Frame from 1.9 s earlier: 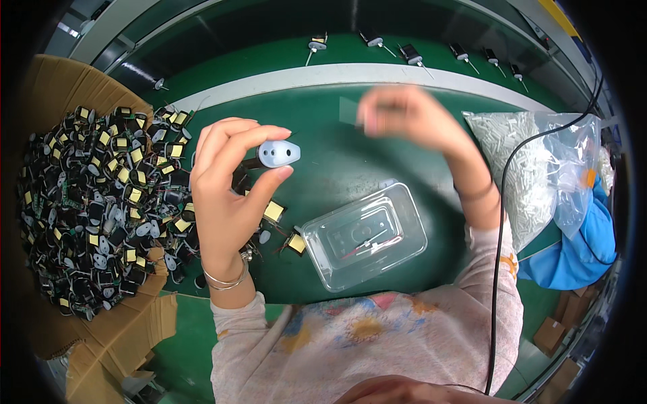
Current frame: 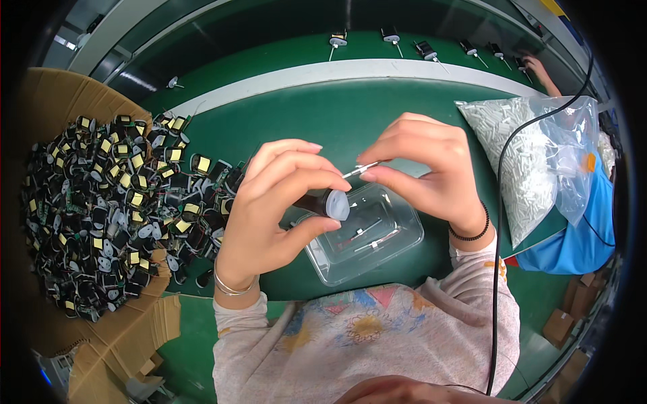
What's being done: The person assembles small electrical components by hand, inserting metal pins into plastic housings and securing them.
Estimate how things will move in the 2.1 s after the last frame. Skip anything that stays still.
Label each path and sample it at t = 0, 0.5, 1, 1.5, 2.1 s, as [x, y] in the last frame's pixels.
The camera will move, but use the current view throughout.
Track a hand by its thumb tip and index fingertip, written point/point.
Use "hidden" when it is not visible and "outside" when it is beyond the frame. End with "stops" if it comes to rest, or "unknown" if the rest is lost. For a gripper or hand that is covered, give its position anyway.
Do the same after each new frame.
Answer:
black component with gray oval cap: [334, 204] [336, 206] [340, 230] [347, 226] [342, 198]
thin white pin with red wires: [361, 169] [380, 146] [378, 189] [395, 173] [428, 215]
left hand: [342, 233]/[337, 191] [346, 239]/[344, 189] [321, 263]/[358, 214] [342, 256]/[361, 209] [354, 204]/[334, 174]
right hand: [370, 173]/[371, 163] [372, 160]/[362, 146] [378, 184]/[352, 187] [380, 188]/[379, 175] [401, 220]/[431, 201]

